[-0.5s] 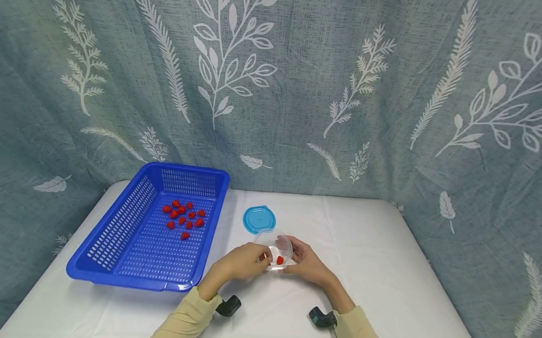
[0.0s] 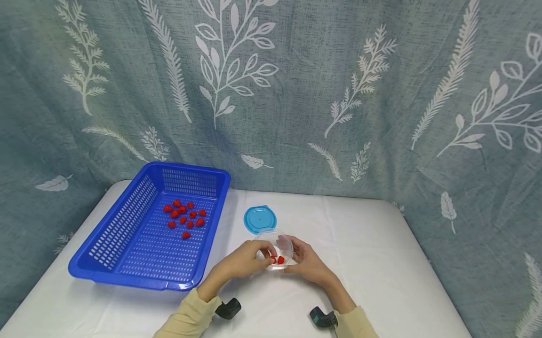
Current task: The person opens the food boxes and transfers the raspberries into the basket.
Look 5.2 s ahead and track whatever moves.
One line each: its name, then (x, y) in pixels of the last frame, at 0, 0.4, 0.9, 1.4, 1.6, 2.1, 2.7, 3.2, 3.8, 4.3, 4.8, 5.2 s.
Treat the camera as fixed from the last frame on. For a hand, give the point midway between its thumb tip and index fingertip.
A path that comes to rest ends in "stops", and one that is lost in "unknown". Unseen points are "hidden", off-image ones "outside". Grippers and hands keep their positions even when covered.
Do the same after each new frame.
red raspberry: (273, 258) (271, 252) (279, 250) (250, 252) (231, 241) (187, 199) (177, 203) (170, 217) (166, 219) stops
left hand: (280, 257) (280, 253) (286, 249) (259, 248) (241, 238) (201, 203) (190, 204) (181, 217) (177, 217) (185, 196) (213, 199) (263, 232)

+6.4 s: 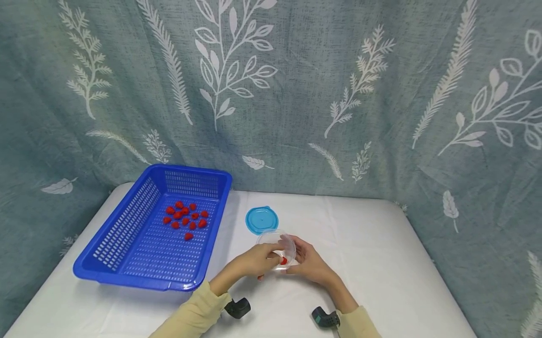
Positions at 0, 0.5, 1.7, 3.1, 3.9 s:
red raspberry: (284, 261) (284, 261) (283, 262) (269, 265) (209, 233)
left hand: (291, 250) (291, 256) (289, 256) (278, 264) (221, 230)

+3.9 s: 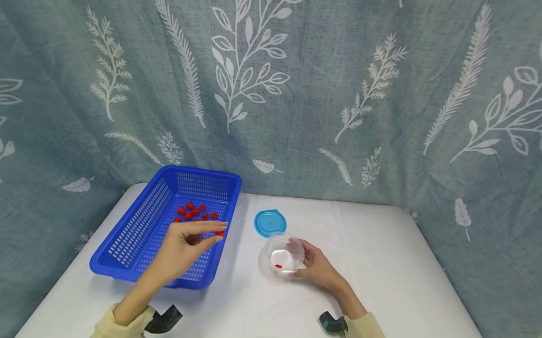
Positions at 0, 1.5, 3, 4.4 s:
red raspberry: (220, 233) (194, 233) stops
left hand: (232, 231) (205, 232) (250, 234) (292, 259)

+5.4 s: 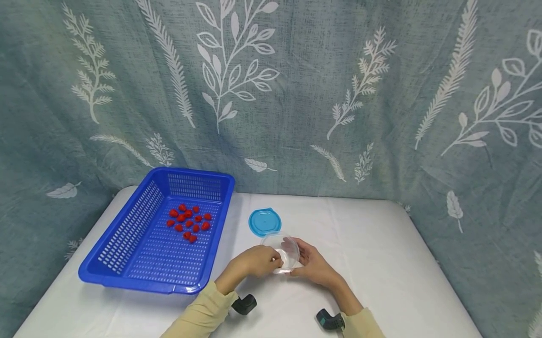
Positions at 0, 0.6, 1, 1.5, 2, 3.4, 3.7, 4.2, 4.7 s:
red raspberry: hidden hidden hidden (275, 253) (286, 261) hidden hidden (177, 235) (177, 242)
left hand: (287, 263) (287, 264) (289, 259) (289, 255) (298, 260) (190, 219) (186, 236) (191, 237) (192, 222)

